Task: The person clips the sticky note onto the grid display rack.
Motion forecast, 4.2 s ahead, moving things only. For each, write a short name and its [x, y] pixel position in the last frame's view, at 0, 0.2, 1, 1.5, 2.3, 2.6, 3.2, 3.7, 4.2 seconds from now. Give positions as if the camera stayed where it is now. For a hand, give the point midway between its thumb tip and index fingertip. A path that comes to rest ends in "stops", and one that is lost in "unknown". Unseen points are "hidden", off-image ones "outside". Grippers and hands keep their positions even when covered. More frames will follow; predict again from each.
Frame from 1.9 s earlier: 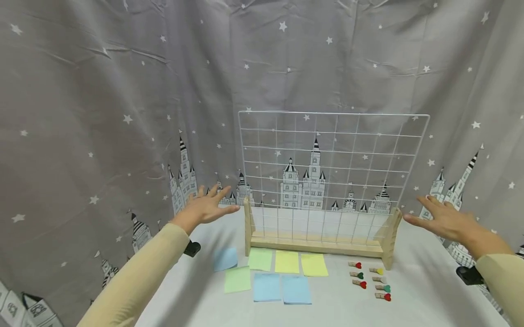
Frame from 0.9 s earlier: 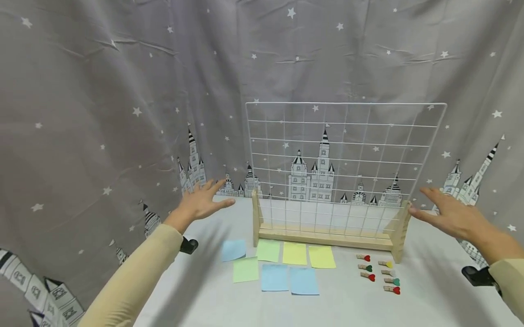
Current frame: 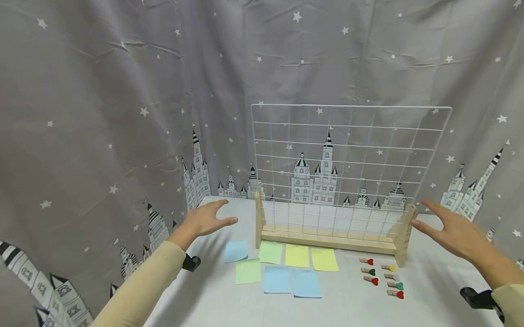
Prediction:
left hand: [222, 209] [223, 212] [222, 226] [222, 233] [221, 243] [221, 244] [219, 244] [219, 241] [217, 231]
right hand: [407, 210] [407, 213] [402, 225] [392, 233] [385, 239] [383, 244] [384, 254] [385, 258] [382, 261]

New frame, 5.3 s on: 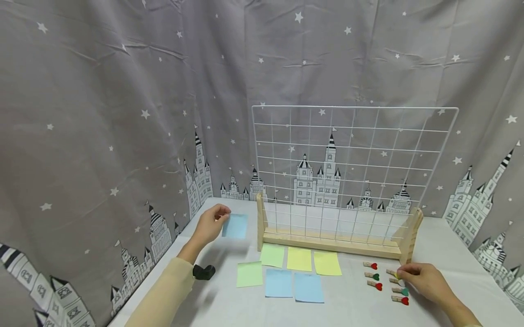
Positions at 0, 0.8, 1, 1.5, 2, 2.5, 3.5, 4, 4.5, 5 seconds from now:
blue sticky note: [235, 226] [236, 225] [237, 224] [239, 222] [241, 222] [246, 218] [258, 208] [268, 200] [275, 194] [285, 189]
wooden clip with yellow heart: [395, 273] [397, 263] [399, 260] [399, 244] [394, 232] [387, 221] [380, 198] [370, 187] [357, 178] [341, 174]
left hand: [220, 213] [220, 212] [221, 212] [223, 210] [225, 208] [228, 207] [241, 194] [250, 186] [257, 181] [268, 174]
right hand: [386, 272] [389, 262] [390, 258] [386, 243] [380, 230] [374, 219] [365, 196] [356, 184] [344, 176] [329, 171]

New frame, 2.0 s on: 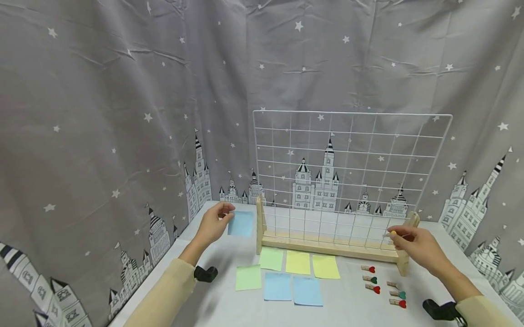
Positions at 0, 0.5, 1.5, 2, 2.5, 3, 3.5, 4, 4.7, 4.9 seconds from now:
blue sticky note: [241, 224] [245, 221] [258, 211] [267, 202] [274, 197] [284, 192] [291, 184] [294, 178] [298, 170] [299, 167]
wooden clip with yellow heart: [391, 234] [384, 223] [377, 201] [368, 190] [355, 181] [339, 177] [328, 171] [317, 165] [305, 153] [304, 149]
left hand: [224, 211] [228, 209] [241, 197] [250, 188] [257, 183] [268, 177] [272, 171] [275, 166] [277, 157] [278, 154]
right hand: [378, 232] [371, 222] [363, 199] [354, 187] [343, 179] [328, 174] [317, 170] [308, 162] [296, 150] [295, 146]

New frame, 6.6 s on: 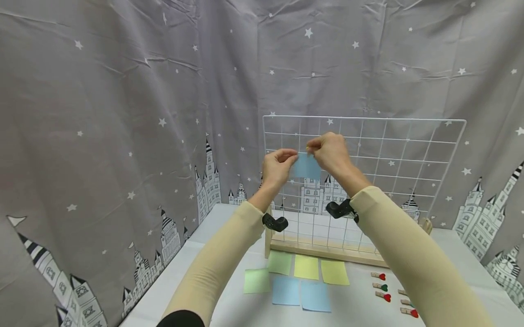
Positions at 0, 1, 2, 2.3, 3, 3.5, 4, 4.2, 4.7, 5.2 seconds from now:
left hand: [288, 155] [289, 155] [284, 162] [285, 164] [283, 172] [284, 179] [285, 187] [285, 190] [281, 199] [280, 207]
right hand: [298, 147] [302, 149] [312, 156] [315, 159] [321, 169] [323, 177] [327, 185] [327, 187] [329, 194] [335, 199]

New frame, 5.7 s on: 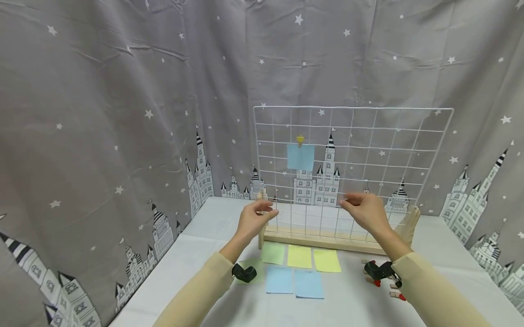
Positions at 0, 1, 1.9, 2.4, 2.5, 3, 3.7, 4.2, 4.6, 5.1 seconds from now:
left hand: [266, 207] [256, 224] [247, 234] [244, 240] [244, 241] [242, 244] [242, 250] [240, 257] [239, 260] [238, 262]
right hand: [332, 197] [340, 204] [351, 218] [359, 226] [360, 227] [368, 232] [376, 244] [383, 250] [387, 257] [391, 262]

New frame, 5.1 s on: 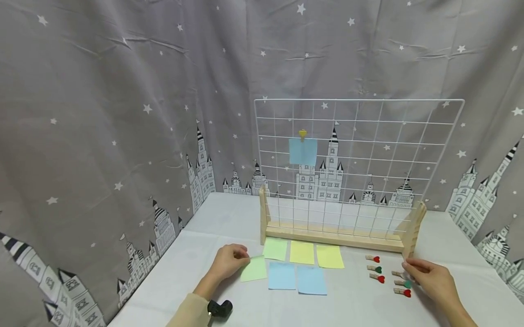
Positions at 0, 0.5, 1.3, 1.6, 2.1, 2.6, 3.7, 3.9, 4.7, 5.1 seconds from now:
green sticky note: [254, 269] [254, 266] [256, 262] [256, 259] [259, 254] [261, 250] [270, 243] [272, 242] [276, 236] [280, 233]
wooden clip with white heart: [399, 274] [399, 274] [399, 274] [399, 274] [399, 275] [400, 275] [402, 268] [403, 269] [401, 257] [399, 246]
left hand: [240, 259] [239, 255] [242, 249] [243, 245] [246, 240] [247, 236] [255, 229] [257, 228] [262, 222] [266, 219]
right hand: [395, 259] [395, 261] [394, 265] [394, 267] [393, 270] [393, 272] [395, 267] [395, 266] [393, 252] [391, 242]

